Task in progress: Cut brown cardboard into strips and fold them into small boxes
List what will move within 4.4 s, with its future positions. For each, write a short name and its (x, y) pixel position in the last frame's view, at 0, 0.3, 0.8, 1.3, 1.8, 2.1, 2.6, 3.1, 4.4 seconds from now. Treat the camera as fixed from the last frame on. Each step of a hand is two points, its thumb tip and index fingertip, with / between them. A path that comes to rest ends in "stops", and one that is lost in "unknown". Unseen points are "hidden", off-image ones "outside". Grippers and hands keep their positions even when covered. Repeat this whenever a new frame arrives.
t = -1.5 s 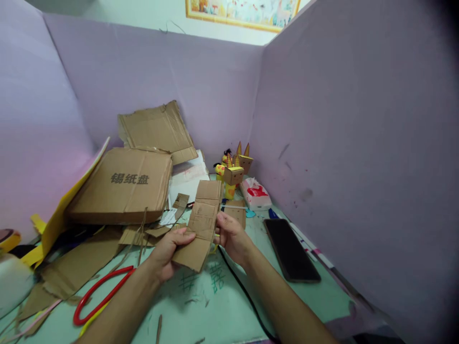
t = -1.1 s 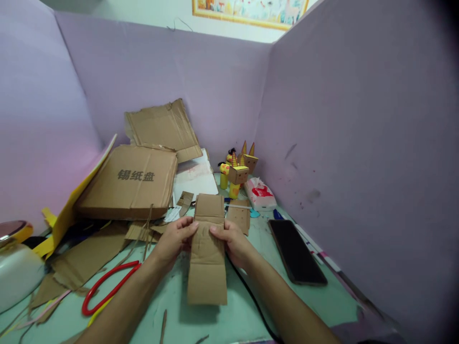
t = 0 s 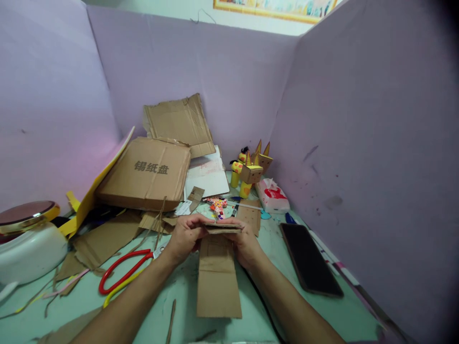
creased brown cardboard strip: (217, 262) (213, 258) (198, 232) (224, 243) (206, 230) (212, 240) (212, 266) (209, 266) (214, 251)
brown cardboard strip with printed markings: (224, 224) (216, 239) (198, 274) (205, 278) (211, 281) stops
left hand: (213, 230)/(215, 226) (209, 227)/(210, 222) (192, 205)/(190, 211) unknown
right hand: (221, 231)/(220, 224) (220, 227)/(218, 219) (219, 230)/(212, 225) (231, 223)/(231, 216) (224, 236)/(212, 224) (222, 270)/(221, 236) (220, 307)/(228, 248) (218, 305)/(228, 246) (225, 284)/(221, 239)

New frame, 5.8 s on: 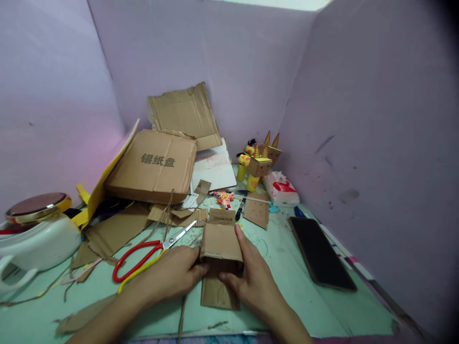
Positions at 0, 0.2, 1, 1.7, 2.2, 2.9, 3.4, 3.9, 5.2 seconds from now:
brown cardboard strip with printed markings: (219, 272) (219, 272) (219, 272) (219, 272) (221, 273) (222, 275) (222, 277) (222, 279) (221, 282)
left hand: (205, 267)/(207, 267) (197, 272)/(202, 274) (211, 238)/(210, 229) (206, 240)/(207, 225) (208, 238)/(209, 217) (218, 239)/(214, 214) (217, 239)/(217, 220) (217, 240)/(218, 221) (215, 224)/(218, 223)
right hand: (226, 274)/(237, 225) (226, 275)/(237, 225) (236, 247)/(233, 229) (229, 244)/(233, 206) (228, 239)/(227, 213) (230, 241)/(230, 218) (230, 242)/(230, 224) (225, 265)/(230, 224) (225, 263)/(228, 219)

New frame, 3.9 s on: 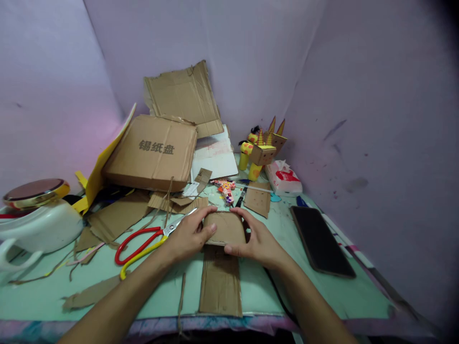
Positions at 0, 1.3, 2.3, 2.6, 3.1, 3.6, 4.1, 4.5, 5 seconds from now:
creased brown cardboard strip: (224, 229) (223, 230) (230, 231) (223, 230) (218, 229) (221, 209) (221, 208) (225, 209) (225, 206)
brown cardboard strip with printed markings: (221, 264) (220, 267) (232, 259) (228, 255) (225, 250) (230, 230) (230, 226) (230, 227) (223, 231)
left hand: (217, 227)/(218, 209) (215, 212)/(218, 210) (218, 249)/(228, 220) (220, 243)/(213, 210) (220, 244)/(202, 207) (223, 222)/(207, 188) (225, 221)/(208, 186) (230, 228)/(212, 187) (217, 217)/(213, 185)
right hand: (225, 251)/(230, 212) (224, 249)/(229, 207) (228, 247)/(228, 209) (235, 232)/(227, 209) (213, 261)/(230, 208) (214, 231)/(241, 185) (233, 232)/(239, 188) (238, 227)/(240, 187) (227, 232)/(242, 186)

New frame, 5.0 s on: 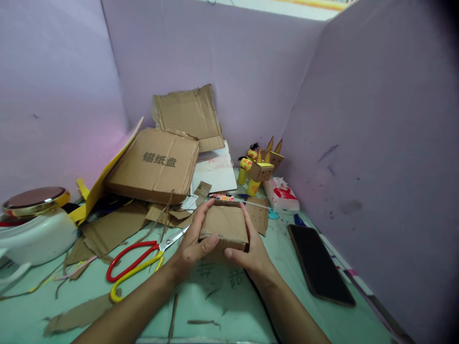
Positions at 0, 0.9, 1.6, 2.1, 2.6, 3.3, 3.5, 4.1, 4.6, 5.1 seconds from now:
creased brown cardboard strip: (224, 224) (223, 222) (222, 228) (219, 236) (220, 240) (219, 241) (218, 240) (222, 222) (220, 223) (228, 237)
brown cardboard strip with printed markings: (222, 250) (221, 249) (226, 249) (220, 252) (220, 257) (217, 261) (217, 259) (228, 236) (240, 242) (259, 250)
left hand: (217, 235)/(214, 201) (218, 229)/(212, 199) (227, 250)/(209, 204) (221, 267)/(207, 212) (213, 275)/(207, 215) (205, 277)/(204, 216) (210, 271)/(202, 214) (209, 222)/(210, 210) (211, 233)/(207, 211) (228, 269)/(206, 215)
right hand: (226, 251)/(242, 202) (221, 253)/(241, 202) (219, 251)/(235, 207) (215, 260)/(227, 219) (215, 270)/(229, 221) (216, 287)/(234, 218) (215, 277)/(238, 215) (237, 227)/(238, 212) (242, 234)/(238, 213) (257, 238)/(248, 215)

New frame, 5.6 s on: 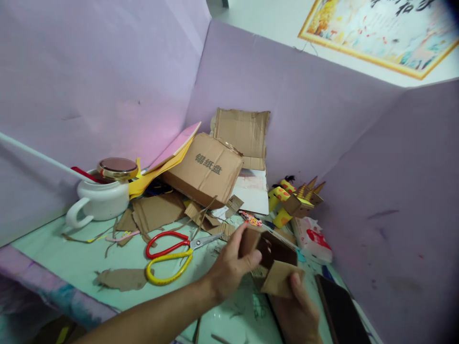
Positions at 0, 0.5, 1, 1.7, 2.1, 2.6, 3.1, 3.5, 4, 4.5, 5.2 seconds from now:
creased brown cardboard strip: (262, 244) (264, 243) (267, 235) (270, 255) (269, 263) (283, 264) (287, 224) (276, 215) (285, 213) (295, 211) (304, 220)
brown cardboard strip with printed markings: (277, 274) (256, 275) (249, 288) (258, 297) (248, 312) (268, 301) (275, 266) stops
yellow toy animal with cardboard box head: (293, 206) (293, 206) (293, 206) (293, 206) (293, 206) (293, 206) (293, 206) (293, 206) (295, 202) (322, 198) (325, 196)
left hand: (261, 254)/(248, 224) (245, 235)/(245, 220) (253, 240)/(268, 246) unknown
right hand: (292, 270)/(281, 243) (293, 269)/(278, 244) (273, 276)/(266, 248) (290, 261)/(284, 249) (294, 260)/(284, 244) (314, 253)/(306, 248) (330, 237)/(322, 234) (317, 214)/(327, 210) (292, 206)/(312, 199) (328, 208)/(339, 201) (325, 211)/(340, 204)

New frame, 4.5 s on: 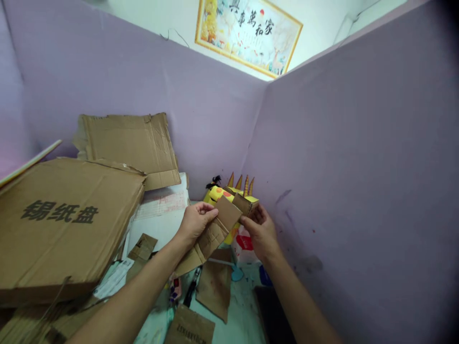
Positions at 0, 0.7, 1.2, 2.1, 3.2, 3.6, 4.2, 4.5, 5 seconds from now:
creased brown cardboard strip: (211, 236) (216, 249) (149, 257) outside outside outside outside outside outside
brown cardboard strip with printed markings: (189, 332) (189, 332) (189, 332) outside (167, 315) hidden hidden hidden hidden
yellow toy animal with cardboard box head: (237, 203) (234, 204) (218, 211) (213, 218) stops
left hand: (219, 211)/(214, 211) (221, 214)/(214, 215) (152, 213)/(141, 212) outside/(120, 331) outside/(158, 343) outside outside outside outside
right hand: (241, 216)/(250, 201) (236, 225)/(250, 207) (215, 219)/(231, 205) (195, 334)/(209, 324) (180, 330)/(162, 318) (180, 333)/(161, 332) outside/(176, 332) outside/(154, 341) (214, 292)/(206, 285)

